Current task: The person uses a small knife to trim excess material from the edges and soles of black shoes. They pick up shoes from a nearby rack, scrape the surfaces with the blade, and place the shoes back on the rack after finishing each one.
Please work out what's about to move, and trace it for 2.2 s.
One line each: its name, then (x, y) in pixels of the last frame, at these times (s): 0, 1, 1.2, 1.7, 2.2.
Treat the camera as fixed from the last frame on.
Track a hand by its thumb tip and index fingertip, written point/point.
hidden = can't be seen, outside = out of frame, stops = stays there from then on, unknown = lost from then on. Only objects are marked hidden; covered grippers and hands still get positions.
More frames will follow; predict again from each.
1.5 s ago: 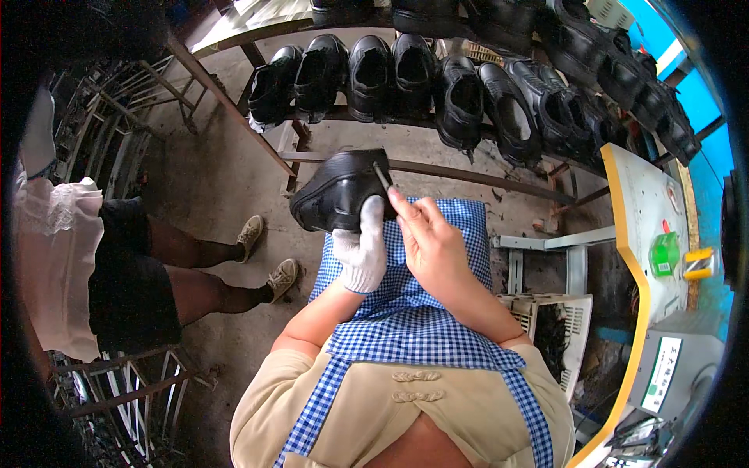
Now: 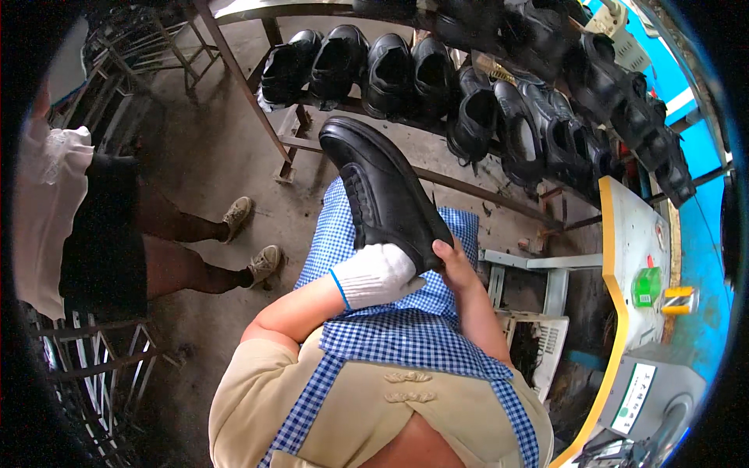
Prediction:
black lace-up shoe: (382, 193) (405, 229) (411, 232) (419, 236) (408, 231)
left hand: (417, 284)/(411, 267) (359, 213)/(347, 169) (357, 208)/(351, 173) (369, 206)/(358, 171) (353, 174)/(346, 158)
right hand: (431, 243)/(422, 221) (459, 247)/(426, 245) (476, 258)/(446, 257) (456, 294)/(462, 271) (449, 267)/(416, 270)

